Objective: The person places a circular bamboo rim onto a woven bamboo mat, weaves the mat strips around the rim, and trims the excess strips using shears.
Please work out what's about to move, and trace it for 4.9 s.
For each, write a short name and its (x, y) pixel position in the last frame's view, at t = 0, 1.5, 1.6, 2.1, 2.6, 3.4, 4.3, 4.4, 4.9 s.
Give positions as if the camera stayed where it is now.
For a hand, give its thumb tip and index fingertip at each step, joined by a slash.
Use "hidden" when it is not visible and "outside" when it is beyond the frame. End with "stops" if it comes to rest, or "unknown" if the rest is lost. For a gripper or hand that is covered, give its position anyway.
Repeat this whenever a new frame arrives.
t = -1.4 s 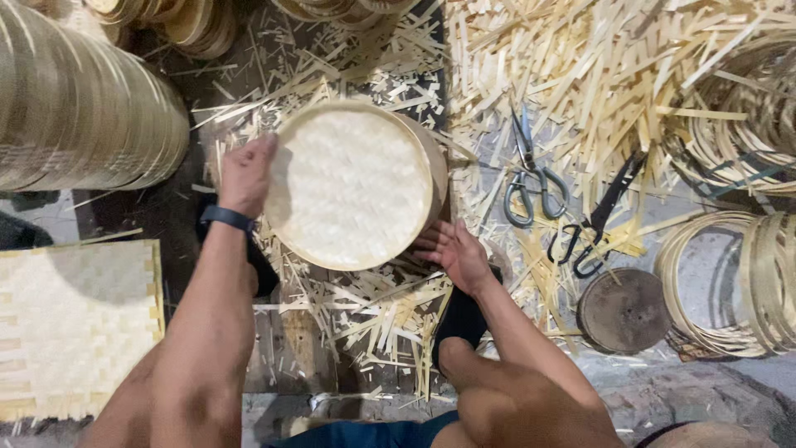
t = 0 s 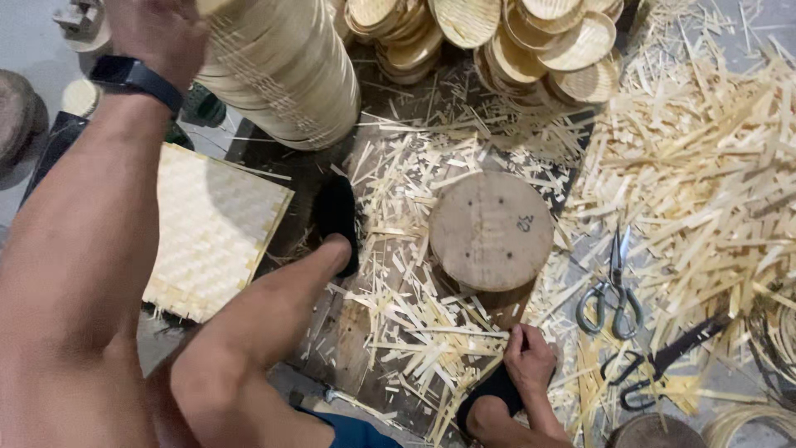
woven bamboo mat: (211, 233) (168, 214) (163, 212) (181, 186) (527, 239) (514, 232) (516, 240) stops
circular bamboo rim: hidden hidden hidden hidden hidden hidden outside (762, 442) (722, 355)
thin bamboo hoop: hidden hidden hidden hidden hidden hidden hidden outside (760, 420)
left hand: (190, 1)/(197, 6) (257, 252)/(239, 240) (232, 241)/(228, 233) (158, 227)/(180, 215) (470, 318)/(495, 295) (439, 237)/(422, 240) (375, 191)/(354, 177) (372, 186)/(352, 171) (479, 202)/(472, 184)
right hand: (516, 328)/(517, 326) (512, 322)/(514, 323) (513, 320)/(516, 321) (515, 321)/(517, 320) (577, 287)/(564, 278) (539, 278)/(544, 277) outside outside (681, 433)/(683, 414)

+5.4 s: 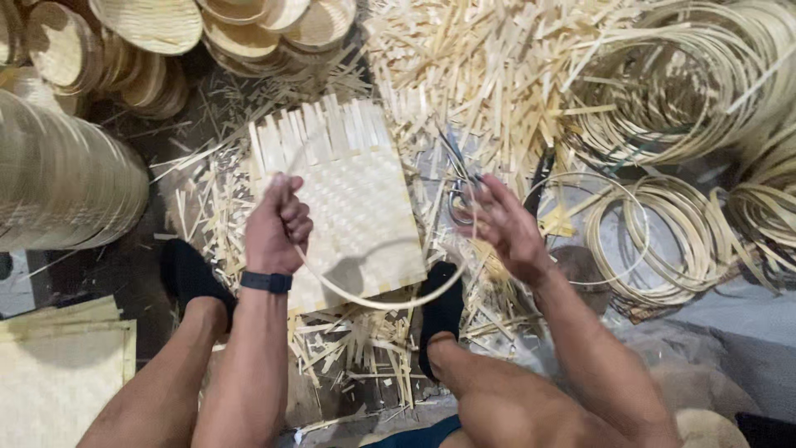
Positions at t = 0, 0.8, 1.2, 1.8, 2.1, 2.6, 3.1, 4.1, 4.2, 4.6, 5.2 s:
circular bamboo rim: (379, 224) (395, 269) (403, 248) (383, 227) (368, 199) (368, 217) (365, 223) (365, 222) (365, 223) (360, 223) (363, 214)
left hand: (277, 176)/(298, 184) (301, 209)/(329, 223) (319, 195)/(328, 210) (289, 201)/(292, 225) (271, 197)/(290, 209) (299, 229)/(295, 220) (300, 238)/(293, 230) (301, 231)/(297, 232) (299, 230)/(292, 229) (300, 230)/(294, 229) (342, 151)/(344, 153)
right hand: (502, 207)/(483, 178) (449, 200)/(439, 198) (485, 182)/(473, 207) (477, 179)/(480, 209) (454, 194)/(449, 190) (427, 200)/(433, 191) (425, 205)/(429, 198) (423, 203)/(425, 200) (423, 200)/(426, 196) (411, 195)/(415, 191) (341, 273)/(333, 248)

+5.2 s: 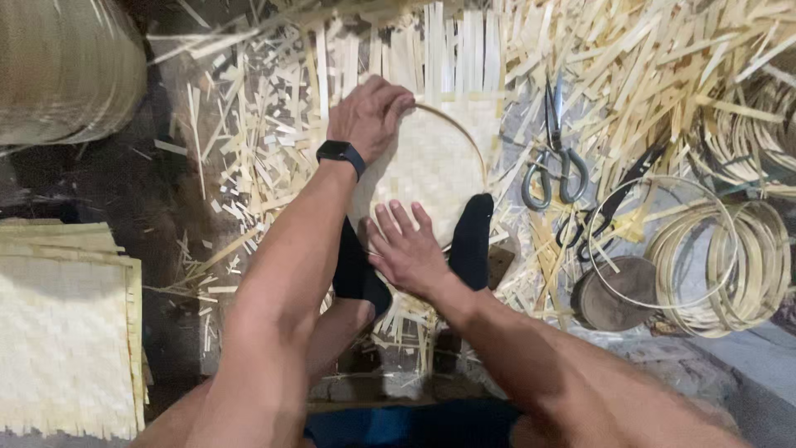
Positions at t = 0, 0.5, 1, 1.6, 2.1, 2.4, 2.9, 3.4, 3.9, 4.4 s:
woven bamboo mat: (417, 174) (412, 185) (408, 187) (417, 175) (407, 183) (407, 183) (416, 197) (415, 206) (413, 190) (421, 189)
circular bamboo rim: (413, 180) (410, 192) (406, 191) (416, 179) (408, 188) (408, 188) (417, 195) (415, 208) (413, 194) (423, 185)
round wooden mold block: hidden hidden hidden hidden hidden hidden (417, 204) (416, 204) (418, 191) (428, 186)
left hand: (409, 93)/(407, 94) (407, 103)/(399, 109) (383, 95)/(371, 103) (373, 102)/(373, 105) (314, 151)/(303, 146) (291, 185)/(287, 190) (293, 204)/(317, 201) (342, 168)/(338, 166) (452, 195)/(423, 144) (449, 212)/(395, 140)
right hand: (376, 248)/(371, 217) (434, 111)/(438, 120) (458, 113)/(455, 140) (369, 265)/(372, 205) (447, 248)/(448, 221) (606, 241)/(612, 235) (515, 210)/(505, 212) (492, 222)/(481, 218) (555, 178)/(558, 175) (535, 209)/(569, 185)

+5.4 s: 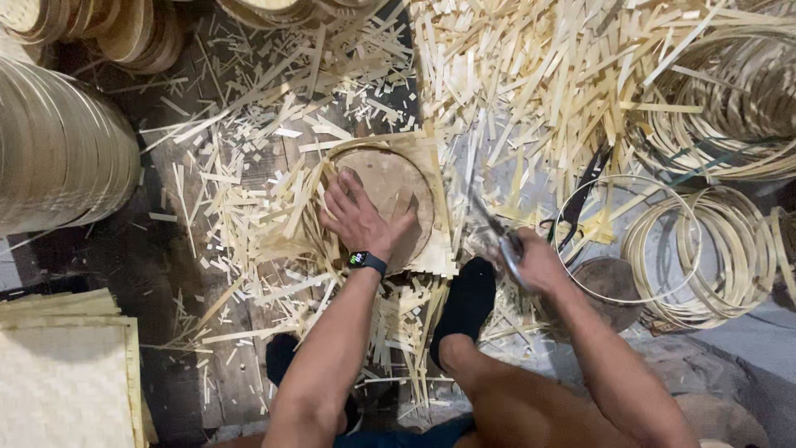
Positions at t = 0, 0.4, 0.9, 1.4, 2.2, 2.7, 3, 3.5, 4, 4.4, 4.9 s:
woven bamboo mat: (377, 207) (378, 207) (376, 214) (379, 221) (365, 215) (376, 210) (377, 216) (373, 219) stops
circular bamboo rim: (377, 207) (378, 207) (376, 214) (379, 221) (365, 219) (376, 213) (377, 217) (374, 220) stops
round wooden mold block: (379, 208) (379, 209) (381, 214) (381, 219) (365, 219) (375, 216) (377, 219) (372, 224) stops
gray-handled metal shears: (500, 234) (466, 219) (462, 205) (458, 190) (447, 177) (461, 180) (455, 184) (449, 192) (465, 194) (459, 194) (470, 195)
left hand: (412, 201)/(339, 169) (414, 215)/(345, 171) (413, 225)/(348, 174) (411, 241)/(364, 175) (407, 238)/(399, 229) (400, 261)/(397, 258) (390, 257)/(389, 250) (418, 219)/(363, 189) (421, 240)/(380, 193) (412, 256)/(393, 198) (402, 270)/(404, 213)
right hand: (491, 249)/(512, 250) (472, 233)/(489, 234) (471, 220)/(489, 218) (473, 198)/(488, 188) (455, 189)/(476, 183) (474, 189)/(494, 181) (464, 179)/(478, 172) (464, 187)/(470, 180) (466, 201)/(488, 182) (469, 204)/(484, 191) (473, 200)/(483, 192)

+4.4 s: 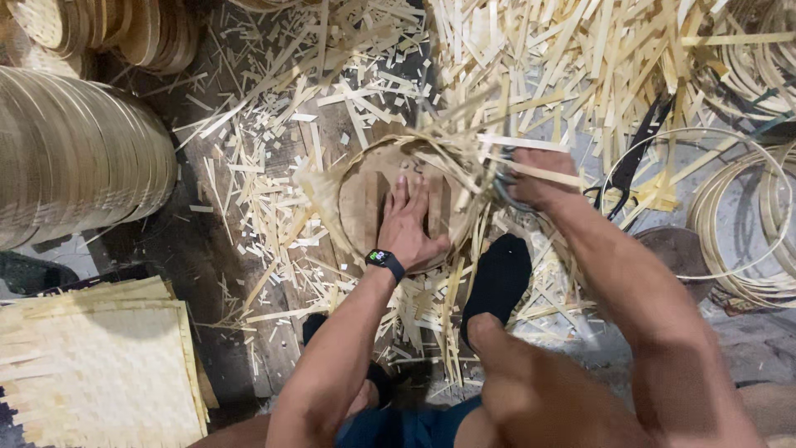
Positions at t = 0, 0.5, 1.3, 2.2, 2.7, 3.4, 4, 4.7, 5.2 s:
gray-handled metal shears: (498, 172) (509, 172) (485, 169) (472, 158) (483, 161) (476, 163) (454, 154) (573, 163) (559, 173)
left hand: (443, 239)/(424, 178) (434, 253)/(436, 193) (435, 247)/(443, 221) (431, 174)/(364, 184) (446, 197)/(380, 172) (442, 232)/(404, 171) (435, 245)/(429, 180) (438, 186)/(388, 171) (428, 162)/(419, 155)
right hand: (507, 182)/(525, 167) (511, 177)/(523, 168) (492, 168)/(496, 152) (495, 171)/(504, 150) (502, 163)/(508, 151) (513, 170)/(517, 154) (495, 155)/(494, 141) (571, 178)/(591, 179) (466, 208)/(472, 203)

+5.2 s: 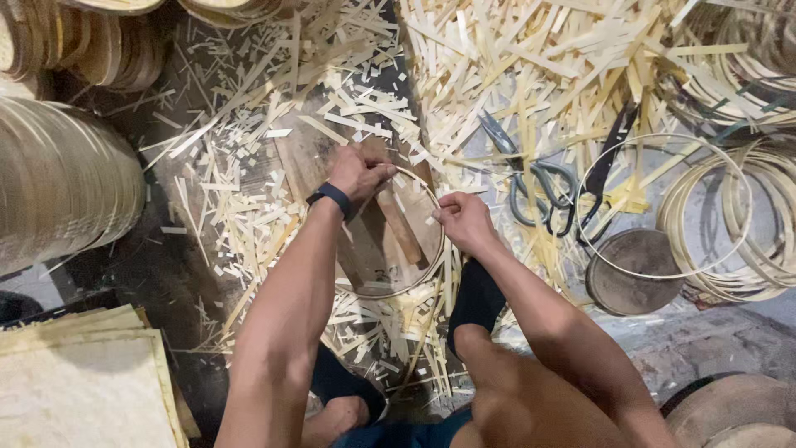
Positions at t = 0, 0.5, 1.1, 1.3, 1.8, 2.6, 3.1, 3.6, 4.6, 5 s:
woven bamboo mat: (379, 229) (376, 229) (379, 221) (377, 214) (361, 199) (285, 185) (347, 203) (351, 185) outside outside
circular bamboo rim: (379, 229) (376, 229) (379, 221) (377, 214) (361, 199) (285, 185) (347, 203) (351, 185) outside outside
round wooden mold block: (381, 229) (377, 230) (379, 220) (376, 214) (362, 199) (443, 245) (356, 185) stops
left hand: (396, 170)/(388, 164) (319, 169)/(318, 167) (306, 221)/(316, 223) (340, 261)/(350, 264) (321, 249)/(321, 238) (172, 172)/(206, 196) (260, 170)/(264, 172) (417, 250)/(417, 213) outside outside
right hand: (436, 214)/(443, 209) (440, 223)/(455, 214) (449, 232)/(450, 227) (435, 243)/(438, 248) (427, 234)/(439, 215) (484, 259)/(459, 220) (449, 251)/(439, 236) (454, 252)/(448, 243) (449, 239)/(446, 231) (448, 239)/(446, 229)

